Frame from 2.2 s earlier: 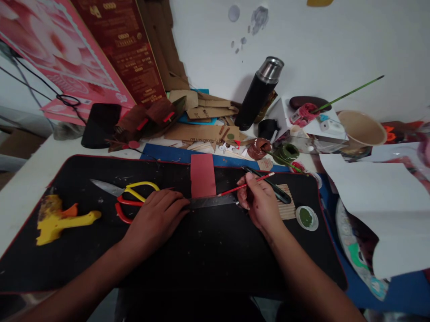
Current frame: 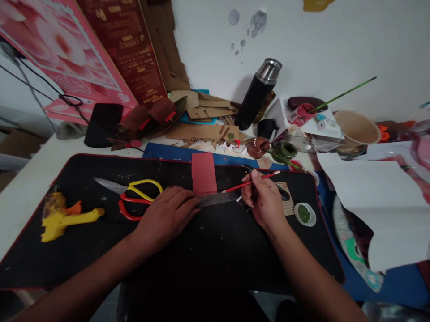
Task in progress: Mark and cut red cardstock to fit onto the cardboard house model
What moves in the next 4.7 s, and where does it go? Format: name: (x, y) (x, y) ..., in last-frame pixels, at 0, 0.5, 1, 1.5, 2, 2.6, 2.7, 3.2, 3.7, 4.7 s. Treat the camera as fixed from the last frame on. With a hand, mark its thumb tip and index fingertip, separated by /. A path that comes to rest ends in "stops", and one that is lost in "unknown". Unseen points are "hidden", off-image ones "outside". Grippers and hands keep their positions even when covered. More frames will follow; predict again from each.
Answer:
red pencil: (250, 182) (244, 183) (244, 183) (245, 183) (242, 178) (235, 174) stops
left hand: (198, 207)/(199, 201) (190, 200)/(188, 187) (191, 201)/(191, 194) stops
right hand: (252, 168)/(244, 181) (245, 170)/(237, 183) (245, 170)/(236, 183) (245, 169)/(236, 183) (243, 163)/(235, 178) (234, 159)/(227, 174) stops

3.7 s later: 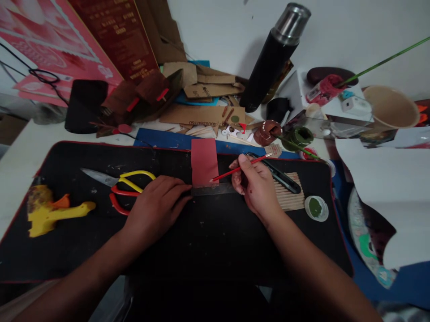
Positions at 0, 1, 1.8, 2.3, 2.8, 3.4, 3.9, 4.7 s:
red pencil: (241, 168) (240, 167) (237, 168) (237, 168) (237, 168) (242, 179) (235, 189) (238, 201)
metal ruler: (214, 190) (215, 190) (214, 190) (214, 190) (215, 190) (218, 210) (214, 209) (214, 209)
left hand: (190, 193)/(191, 188) (192, 194)/(193, 188) (192, 193)/(192, 187) (190, 194)/(194, 193) (194, 195)/(195, 185) (192, 216)/(197, 203) (189, 203)/(196, 190) (189, 203)/(198, 192)
right hand: (241, 150)/(233, 170) (239, 152)/(230, 168) (237, 151)/(228, 169) (236, 153)/(227, 168) (237, 152)/(229, 169) (241, 166)/(230, 180) (229, 179)/(222, 191) (224, 193)/(219, 202)

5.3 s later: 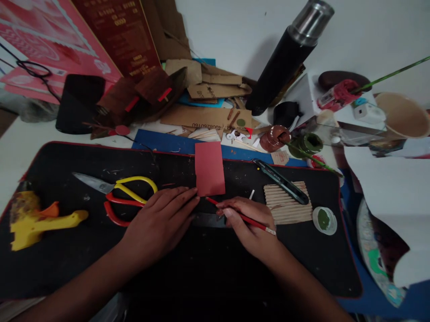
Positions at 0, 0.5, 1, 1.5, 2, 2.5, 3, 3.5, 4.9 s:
right hand: (225, 208)/(214, 209) (224, 207)/(215, 208) (224, 207)/(214, 209) (224, 207)/(215, 208) (225, 207)/(215, 210) (224, 206)/(215, 211) (227, 207)/(218, 212) (233, 204)/(223, 212) (230, 207)/(223, 216)

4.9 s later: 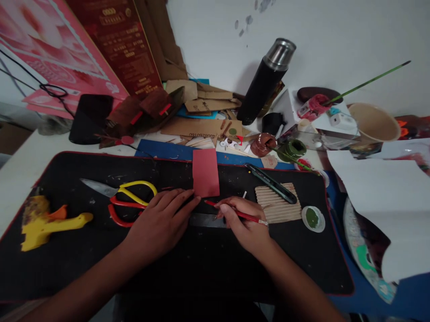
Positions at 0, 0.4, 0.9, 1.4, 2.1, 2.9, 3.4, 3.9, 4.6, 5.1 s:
red pencil: (235, 213) (233, 211) (231, 210) (232, 210) (241, 210) (245, 205) (245, 206) (245, 207) (242, 208) (232, 211)
right hand: (222, 205)/(216, 214) (221, 203)/(213, 210) (219, 204)/(212, 211) (219, 203)/(212, 210) (228, 201)/(221, 209) (233, 194)/(225, 203) (232, 194)/(225, 203) (232, 196)/(227, 208) (228, 198)/(223, 209) (219, 204)/(212, 212)

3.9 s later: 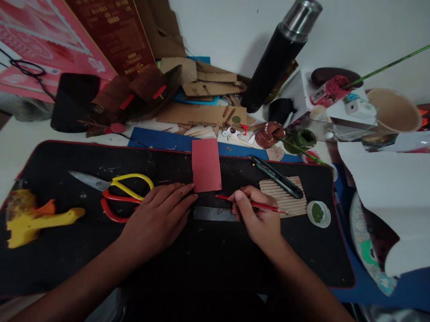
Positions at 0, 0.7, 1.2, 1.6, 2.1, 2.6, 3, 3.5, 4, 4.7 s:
red pencil: (250, 204) (247, 205) (236, 208) (234, 207) (241, 208) (248, 206) (249, 203) stops
right hand: (235, 191)/(230, 204) (232, 194)/(226, 205) (221, 200)/(214, 208) (220, 200)/(213, 206) (225, 199)/(219, 208) (232, 194)/(227, 205) (236, 191)/(228, 202) stops

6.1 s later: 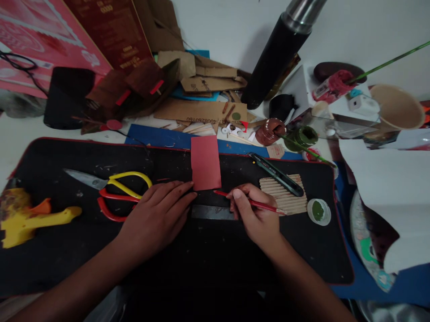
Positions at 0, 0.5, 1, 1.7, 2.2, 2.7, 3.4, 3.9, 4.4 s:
left hand: (186, 205)/(196, 194) (186, 205)/(196, 194) (186, 205)/(196, 194) (186, 205)/(196, 194) (186, 205)/(196, 195) (186, 205)/(197, 195) (186, 206)/(197, 194) (181, 209)/(195, 200) (123, 83)/(141, 46)
right hand: (234, 190)/(228, 202) (235, 189)/(228, 199) (235, 189)/(227, 198) (235, 189)/(227, 198) (235, 189)/(227, 200) (234, 188)/(227, 199) (239, 188)/(230, 199) stops

